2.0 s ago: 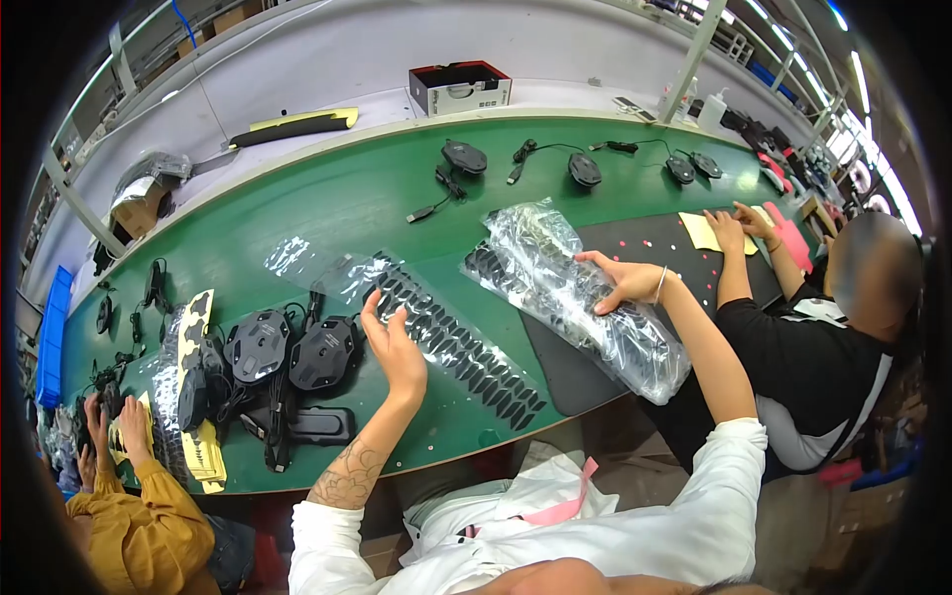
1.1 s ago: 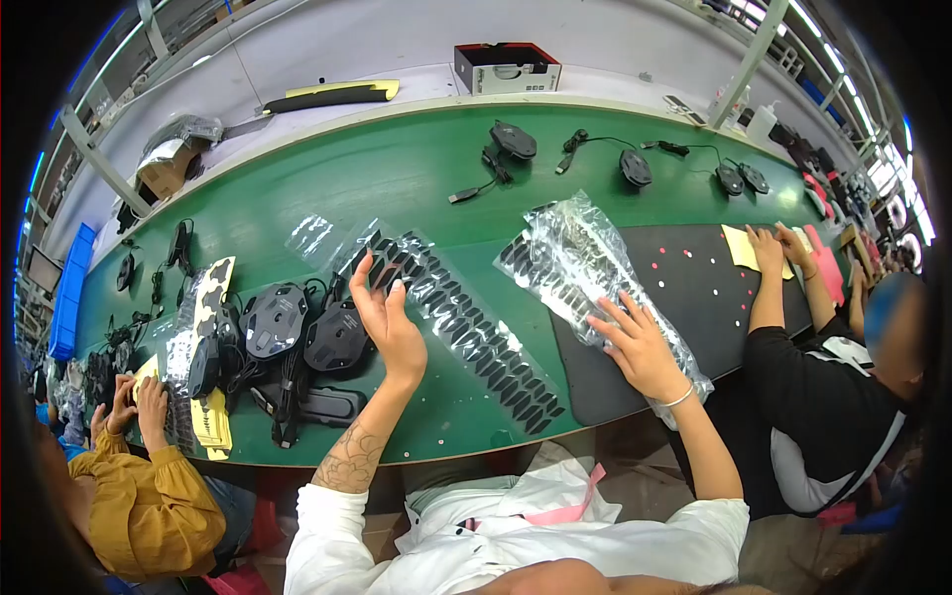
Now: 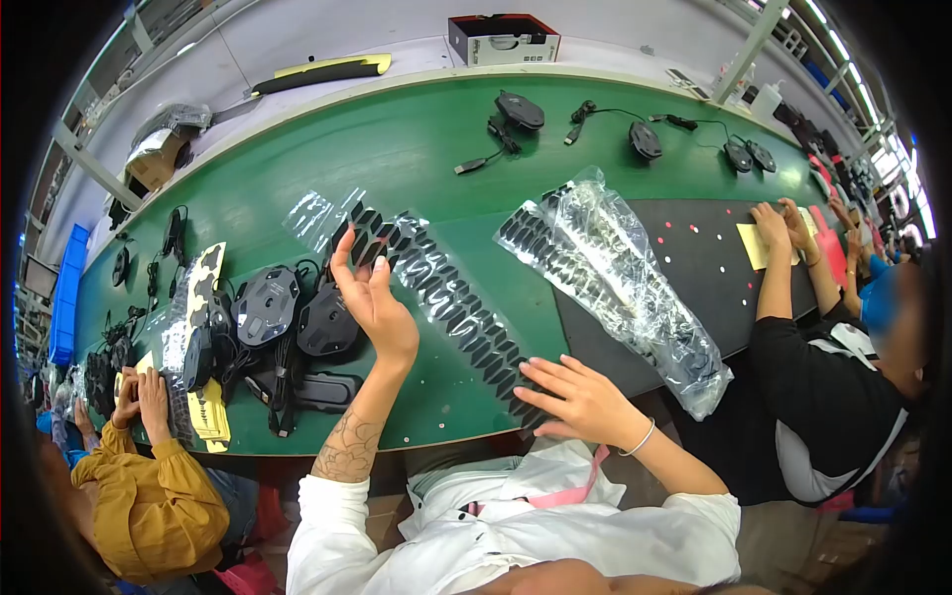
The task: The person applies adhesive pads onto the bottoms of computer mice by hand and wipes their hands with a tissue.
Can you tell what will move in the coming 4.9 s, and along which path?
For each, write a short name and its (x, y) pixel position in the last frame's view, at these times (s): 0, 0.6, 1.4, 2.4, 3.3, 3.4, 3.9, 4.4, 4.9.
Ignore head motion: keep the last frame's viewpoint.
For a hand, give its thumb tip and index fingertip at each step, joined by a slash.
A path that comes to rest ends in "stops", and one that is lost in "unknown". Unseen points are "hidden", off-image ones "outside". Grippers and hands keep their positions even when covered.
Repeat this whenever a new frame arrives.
full clear sheet of black adhesive pads: (473, 323) (522, 290) (555, 320) (577, 343) (587, 325) (587, 325) (581, 323) (593, 328) (591, 326)
mostly used clear sheet of black adhesive pads: (348, 231) (362, 232) (409, 231) (439, 228) (441, 229) (441, 228) (433, 231) (439, 232) (440, 235)
left hand: (379, 263)/(351, 229) (395, 268)/(374, 234) (444, 286)/(433, 250) (470, 302)/(460, 263) (488, 313)/(467, 262) (487, 313)/(467, 262) (476, 306)/(450, 257) (481, 308)/(458, 259) unknown
right hand: (542, 422)/(526, 387) (597, 369)/(593, 366) (633, 403)/(636, 374) (626, 396)/(619, 373) (650, 392)/(652, 366) (649, 390)/(651, 364) (635, 381)/(648, 350) (570, 308)/(568, 284) (558, 309)/(556, 280)

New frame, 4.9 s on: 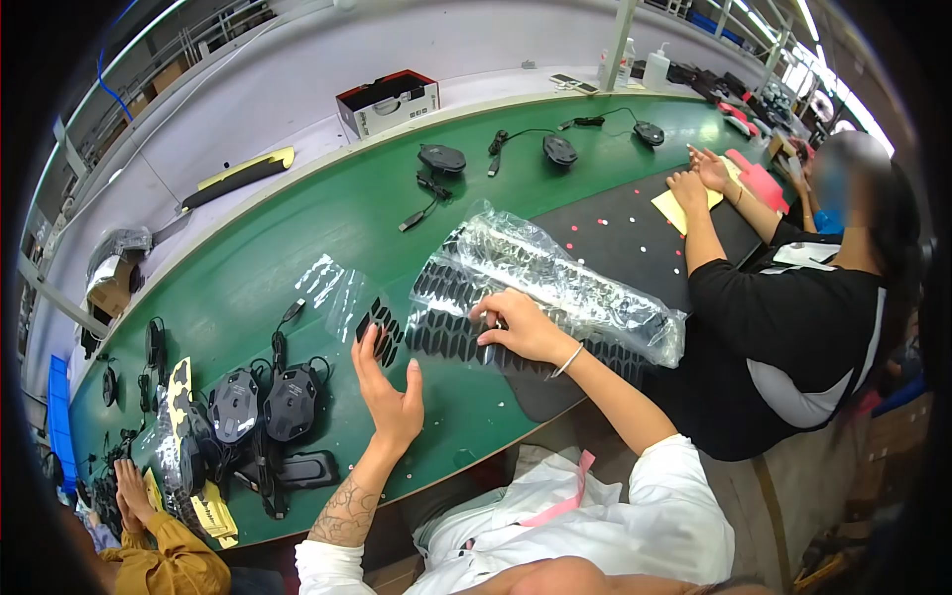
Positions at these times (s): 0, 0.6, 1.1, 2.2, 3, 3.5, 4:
full clear sheet of black adhesive pads: (528, 350) (535, 321) (501, 324) stops
mostly used clear sheet of black adhesive pads: (350, 310) (353, 311) (361, 303) (364, 302) (369, 304) (361, 308) (364, 296)
right hand: (489, 343)/(479, 317) (504, 306)/(489, 285) (497, 444)/(483, 326) (558, 513)/(768, 249) (449, 414)/(520, 152) (283, 369)/(263, 294) (320, 400)/(281, 381)

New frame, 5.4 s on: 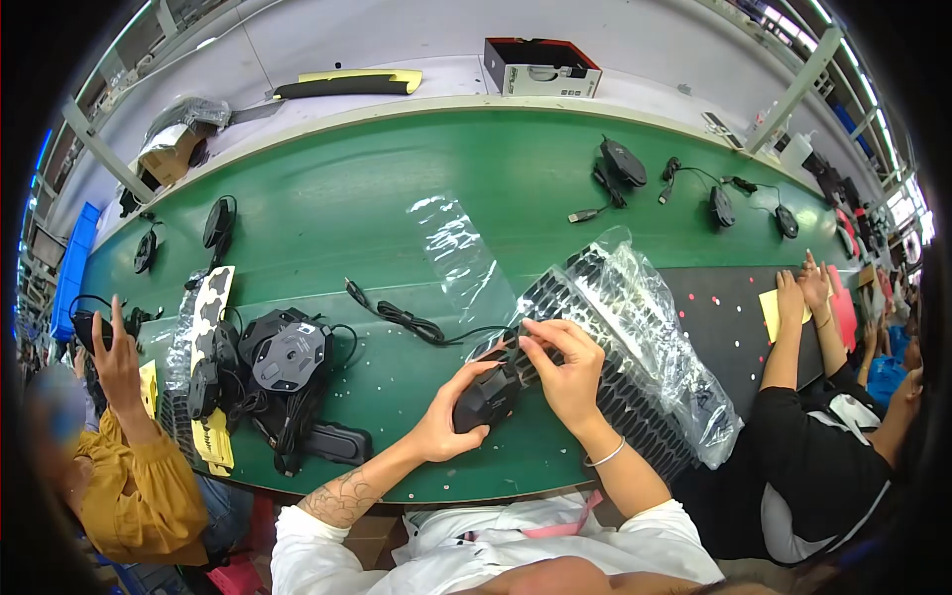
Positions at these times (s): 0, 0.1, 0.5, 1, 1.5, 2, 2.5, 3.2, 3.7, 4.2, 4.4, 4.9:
mostly used clear sheet of black adhesive pads: (470, 278) (469, 280) (478, 272) (463, 269) (496, 284) (492, 283) (492, 283) (486, 280) (481, 276) (497, 279) (490, 277) (475, 262)
black wired computer mouse: (486, 399) (487, 400) (482, 397) (461, 378) (486, 410) (488, 411) (488, 411) (486, 411) (475, 405) (490, 409) (473, 395) (482, 397)
left hand: (485, 431)/(500, 366) (484, 433)/(502, 369) (477, 433)/(498, 369) (462, 407)/(487, 354) (473, 420)/(508, 389) (472, 421)/(507, 388) (473, 424)/(509, 390) (474, 425)/(508, 387) (460, 416)/(492, 378) (480, 437)/(502, 380) (472, 419)/(487, 355) (480, 428)/(484, 358)
right hand: (525, 343)/(526, 327) (523, 342)/(525, 328) (516, 350)/(513, 336) (522, 350)/(525, 349) (508, 381)/(513, 381) (504, 385)/(510, 383) (502, 382)/(509, 381) (503, 380)/(506, 375) (500, 378)/(495, 360) (486, 392)/(493, 341) (510, 373)/(525, 324) (520, 349)/(518, 336)

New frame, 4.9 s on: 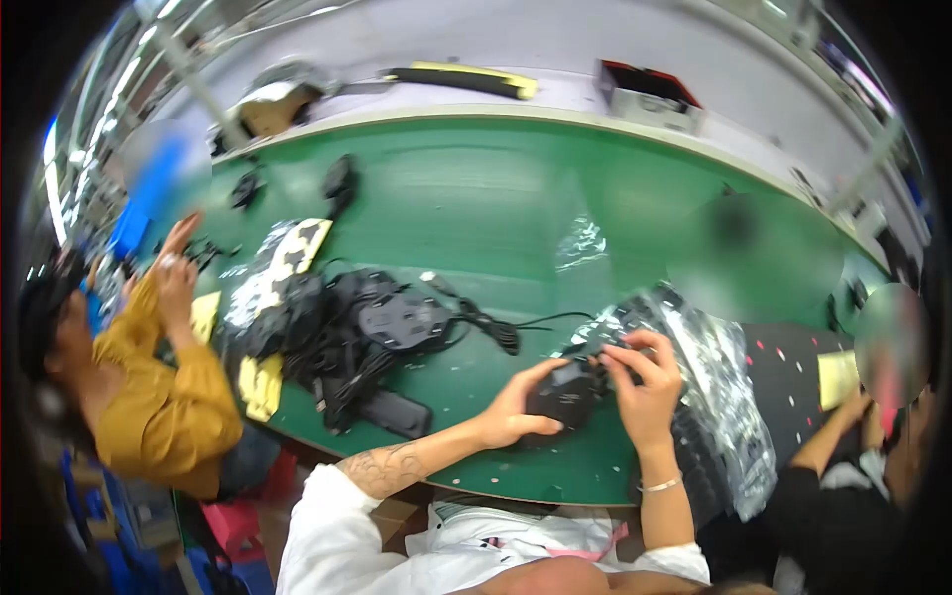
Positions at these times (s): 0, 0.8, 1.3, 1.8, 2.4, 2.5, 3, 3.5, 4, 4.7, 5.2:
mostly used clear sheet of black adhesive pads: (583, 268) (554, 272) (554, 271) (562, 270) (555, 270) (553, 269) (550, 269) (538, 269) (547, 264) (547, 275) (565, 307)
black wired computer mouse: (562, 399) (559, 393) (556, 396) (558, 395) (559, 394) (558, 395) (557, 394) (555, 383) (548, 380) (557, 398) (561, 398)
left hand: (554, 428)/(571, 362) (545, 419)/(575, 358) (548, 418)/(576, 368) (549, 415)/(579, 360) (549, 419)/(577, 355) (550, 420)/(577, 355) (553, 421)/(571, 360) (552, 413)/(563, 350) (530, 402)/(565, 348) (547, 419)/(573, 375) (544, 412)/(569, 379)
right hand: (610, 359)/(611, 345) (605, 360)/(612, 363) (606, 375)/(609, 376) (591, 382)/(595, 383) (590, 382)/(593, 383) (590, 383)/(593, 384) (590, 383)/(596, 387) (590, 374)/(593, 373) (586, 375)/(589, 353) (583, 373)/(587, 364) (599, 352)/(599, 353)

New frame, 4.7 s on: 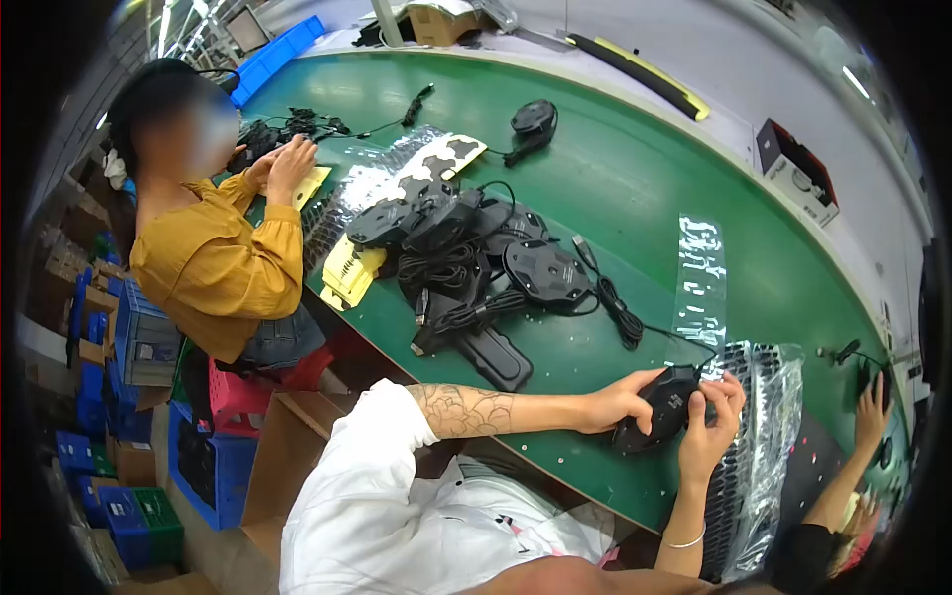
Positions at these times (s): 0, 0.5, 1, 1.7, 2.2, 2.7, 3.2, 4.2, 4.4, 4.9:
mostly used clear sheet of black adhesive pads: (701, 295) (706, 330) (712, 336) (708, 287) (702, 290) (691, 298) (679, 299) (677, 266) (670, 265) (668, 262)
black wired computer mouse: (660, 409) (662, 411) (666, 401) (656, 383) (661, 403) (672, 416) (669, 424) (655, 377) stops
left hand: (644, 425)/(681, 394) (645, 418)/(674, 396) (655, 406)/(687, 393) (637, 397)/(672, 361) (636, 417)/(680, 387) (638, 444)/(694, 410) (634, 450)/(688, 417) (644, 370)/(674, 353) (639, 371)/(666, 358) (637, 372)/(663, 358)
right hand: (691, 396)/(696, 390) (707, 384)/(705, 384) (729, 381)/(718, 381) (713, 386)/(718, 378) (709, 391)/(716, 383) (704, 400)/(712, 392) (699, 405)/(703, 402) (691, 416)/(696, 420) (679, 419)/(684, 421) (672, 417)/(678, 419)

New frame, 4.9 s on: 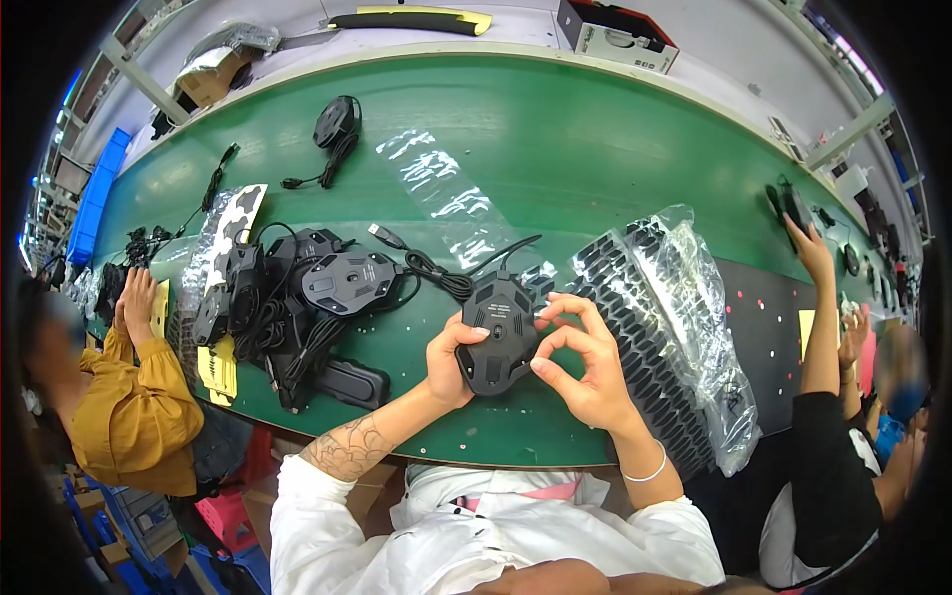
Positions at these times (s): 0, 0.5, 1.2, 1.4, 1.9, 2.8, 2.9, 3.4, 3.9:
mostly used clear sheet of black adhesive pads: (457, 205) (454, 206) (453, 206) (450, 214) (459, 211) (511, 225) (510, 226) (492, 229) (505, 221)
black wired computer mouse: (498, 333) (497, 334) (495, 331) (490, 327) (494, 335) (528, 368) (528, 370) stops
left hand: (477, 335)/(504, 304) (477, 338)/(505, 306) (475, 336)/(506, 296) (469, 340)/(500, 292) (469, 348)/(505, 300) (515, 408)/(549, 327) (517, 411)/(551, 329) (515, 409)/(551, 333) (522, 391)/(557, 327)
right hand: (535, 366)/(543, 366) (533, 363)/(540, 363) (529, 357)/(541, 356) (533, 346)/(546, 339) (519, 364)/(542, 369) (570, 320)/(573, 307) (564, 323)/(568, 310) (566, 328)/(565, 320) (580, 316)/(579, 312)

